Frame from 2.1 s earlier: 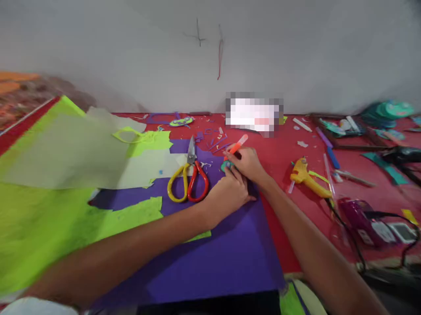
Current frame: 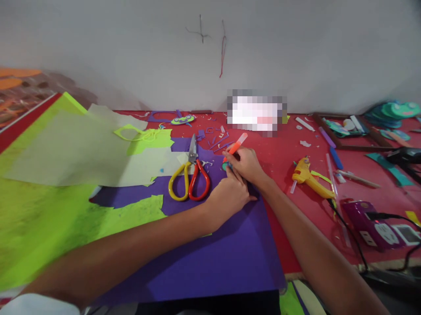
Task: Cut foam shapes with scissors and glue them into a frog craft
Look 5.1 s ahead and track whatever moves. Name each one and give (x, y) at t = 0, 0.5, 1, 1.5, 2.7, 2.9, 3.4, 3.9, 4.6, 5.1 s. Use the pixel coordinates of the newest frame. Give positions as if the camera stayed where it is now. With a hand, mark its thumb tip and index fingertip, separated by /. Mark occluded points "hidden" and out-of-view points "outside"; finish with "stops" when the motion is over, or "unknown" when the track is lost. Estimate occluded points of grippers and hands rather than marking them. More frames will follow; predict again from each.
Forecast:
orange marker pen: (235, 147) (233, 148) (234, 149) (233, 149) (269, 138) (279, 138) (252, 154) (241, 159) (245, 158) (273, 145)
teal foam frog face: (226, 166) (226, 166) (226, 166) (226, 166) (226, 166) (226, 166) (226, 166) (226, 166) (226, 166) (239, 165)
left hand: (252, 196)/(241, 172) (253, 196)/(242, 173) (253, 195)/(242, 174) (253, 196)/(242, 175) (246, 187)/(243, 170) (231, 172)/(235, 173) (226, 164)/(238, 152) (226, 164)/(235, 158) (225, 163)/(236, 158) (230, 161)/(237, 162)
right hand: (222, 151)/(225, 157) (220, 153)/(222, 158) (221, 153)/(222, 158) (221, 155)/(223, 160) (252, 138)/(251, 143) (267, 134)/(262, 135) (238, 153)/(240, 162) (227, 160)/(229, 166) (232, 159)/(235, 166) (265, 137)/(263, 151)

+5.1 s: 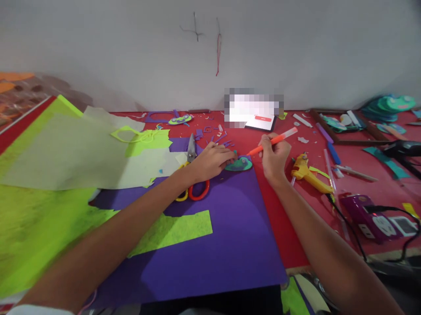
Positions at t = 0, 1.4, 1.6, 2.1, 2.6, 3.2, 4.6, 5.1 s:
orange marker pen: (272, 143) (254, 144) (253, 145) (253, 144) (256, 144) (252, 145) (256, 142) (259, 142)
teal foam frog face: (238, 164) (222, 141) stops
left hand: (229, 159)/(236, 160) (214, 144)/(220, 134) (215, 144)/(222, 135) (215, 145)/(222, 135) (215, 145)/(223, 135) (215, 145)/(223, 135) (216, 151)/(224, 154) (221, 157)/(232, 159)
right hand: (263, 134)/(262, 149) (242, 146)/(244, 151) (241, 147)/(243, 151) (242, 147)/(244, 151) (246, 146)/(248, 151) (240, 147)/(243, 151) (244, 142)/(247, 149) (247, 138)/(249, 147)

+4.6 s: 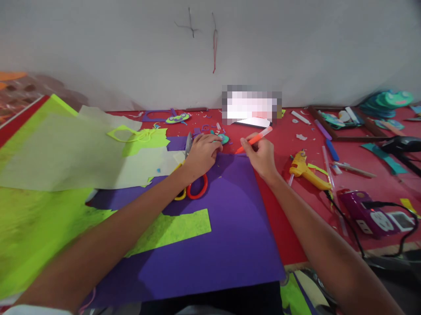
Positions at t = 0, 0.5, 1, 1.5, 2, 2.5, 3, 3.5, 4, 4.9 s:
left hand: (214, 149)/(222, 152) (219, 155)/(230, 158) (214, 158)/(235, 155) (218, 147)/(220, 147) (219, 146)/(221, 148) (215, 140)/(217, 146) (219, 140)/(212, 151) (228, 153)/(220, 156) (227, 161)/(222, 160) (222, 147)/(218, 152)

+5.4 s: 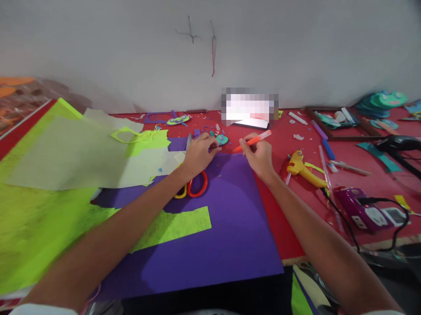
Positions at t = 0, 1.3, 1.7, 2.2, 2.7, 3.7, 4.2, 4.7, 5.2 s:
orange marker pen: (253, 141) (247, 145) (229, 150) (224, 140) (173, 153) (168, 145) stops
left hand: (218, 147)/(216, 148) (216, 147)/(221, 149) (221, 144)/(220, 141) (218, 145)/(220, 139) (181, 142)/(171, 142) (233, 148)/(235, 154) (242, 164)/(240, 166) (231, 151)/(231, 155) (182, 116)/(182, 121)
right hand: (241, 140)/(243, 147) (237, 145)/(234, 145) (236, 151)/(227, 141) (233, 152)/(224, 137) (216, 172)/(206, 161) (216, 172)/(213, 166) unknown

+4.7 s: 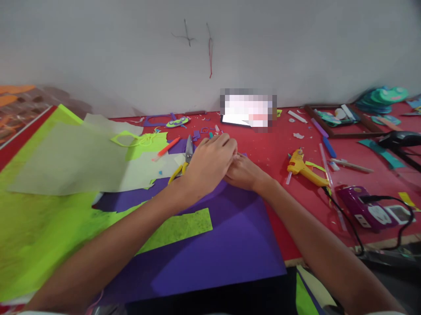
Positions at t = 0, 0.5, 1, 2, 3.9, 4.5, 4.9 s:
scissors with red and yellow handles: (188, 162) (188, 162) (188, 162) (188, 162) (222, 159) (229, 145) (244, 136)
left hand: (230, 152)/(231, 156) (181, 118)/(181, 123) (144, 113)/(143, 122) (177, 171)/(170, 170) (232, 156)/(220, 152) (203, 160)/(198, 165) (226, 165)/(224, 157)
right hand: (215, 173)/(215, 171) (214, 175)/(211, 169) (218, 166)/(211, 144) (219, 166)/(214, 159) unknown

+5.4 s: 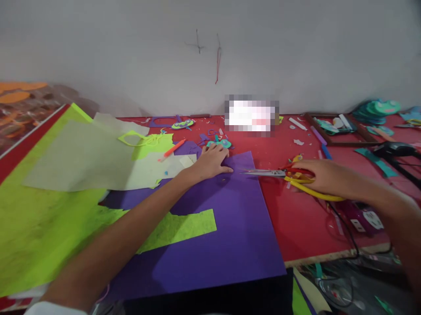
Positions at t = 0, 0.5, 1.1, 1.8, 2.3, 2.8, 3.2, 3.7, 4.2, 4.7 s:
scissors with red and yellow handles: (287, 175) (302, 176) (288, 175) (287, 176) (286, 176) (278, 176) (275, 177) (277, 179) (267, 178) (265, 180)
left hand: (233, 169)/(227, 158) (231, 162)/(233, 162) (233, 161)/(234, 160) stops
right hand: (290, 182)/(292, 177) (309, 182)/(310, 181) (289, 184)/(297, 182) (290, 185)/(297, 179) (290, 185)/(296, 183) (281, 181)/(286, 178) (280, 184)/(289, 179) (279, 189)/(287, 180) (270, 185)/(280, 179) (269, 186)/(277, 181)

